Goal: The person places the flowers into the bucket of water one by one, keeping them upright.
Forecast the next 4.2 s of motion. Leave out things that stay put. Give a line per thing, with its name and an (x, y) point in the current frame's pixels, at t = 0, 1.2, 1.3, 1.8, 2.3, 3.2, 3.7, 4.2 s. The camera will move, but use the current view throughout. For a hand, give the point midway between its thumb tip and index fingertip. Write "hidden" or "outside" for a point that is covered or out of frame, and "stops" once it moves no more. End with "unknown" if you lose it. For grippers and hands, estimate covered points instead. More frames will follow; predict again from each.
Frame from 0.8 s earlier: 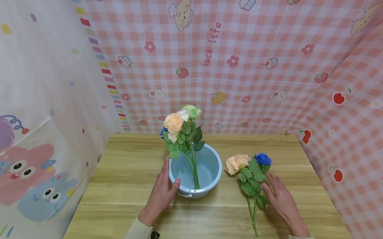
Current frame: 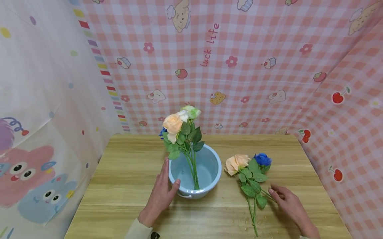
large peach rose: (249, 182) (249, 182) (249, 181) (249, 182) (249, 181) (248, 175) (245, 169) (239, 162)
right hand: (266, 184) (264, 193) (264, 193) (264, 196) (264, 195) (261, 186) (252, 178) (245, 172)

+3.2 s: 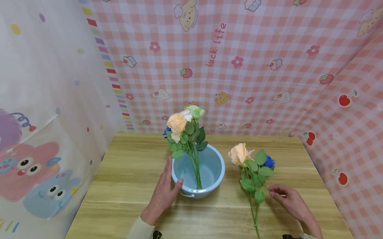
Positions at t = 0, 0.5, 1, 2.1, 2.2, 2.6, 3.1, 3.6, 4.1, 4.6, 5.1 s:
large peach rose: (253, 176) (250, 169) (245, 163) (239, 147) (238, 145) (233, 140) (225, 134) (216, 130) (213, 133) (211, 140) (199, 141)
right hand: (264, 187) (256, 180) (248, 173) (240, 163) (238, 161) (232, 157) (224, 153) (215, 150) (209, 152) (205, 158) (201, 161)

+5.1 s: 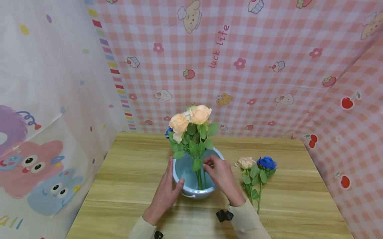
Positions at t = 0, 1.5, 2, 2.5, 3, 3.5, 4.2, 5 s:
right hand: (202, 162) (197, 163) (200, 159) (208, 160) (221, 166) (235, 171) (251, 179) (262, 183)

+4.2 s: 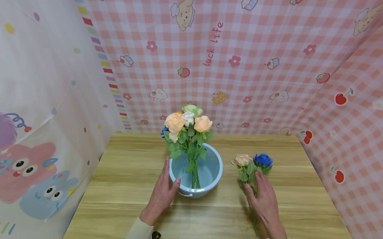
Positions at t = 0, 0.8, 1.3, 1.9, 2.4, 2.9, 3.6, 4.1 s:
blue rose: (261, 169) (261, 169) (261, 169) (261, 169) (258, 179) (260, 179) (270, 173) (272, 167)
right hand: (248, 176) (259, 180) (261, 182) (257, 183) (254, 185) (255, 185) (263, 179) (264, 174)

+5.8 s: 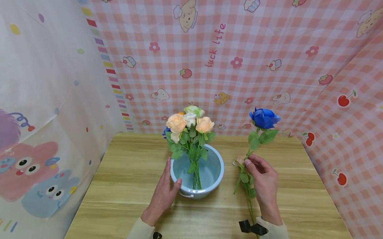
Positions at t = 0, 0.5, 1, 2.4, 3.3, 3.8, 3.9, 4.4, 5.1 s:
blue rose: (252, 147) (241, 143) (232, 140) (206, 148) (197, 152) stops
right hand: (243, 157) (234, 152) (225, 149) (204, 160) (198, 162) (198, 164) (198, 164) (199, 161) (211, 161)

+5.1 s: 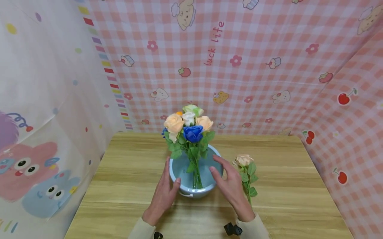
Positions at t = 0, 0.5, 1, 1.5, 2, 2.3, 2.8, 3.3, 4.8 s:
small pale peach rose: (248, 179) (248, 179) (248, 179) (248, 179) (248, 179) (248, 179) (248, 179) (247, 180) (256, 163)
right hand: (210, 160) (222, 164) (234, 170) (244, 175) (252, 181) (253, 183) (251, 190) (246, 194) (252, 178)

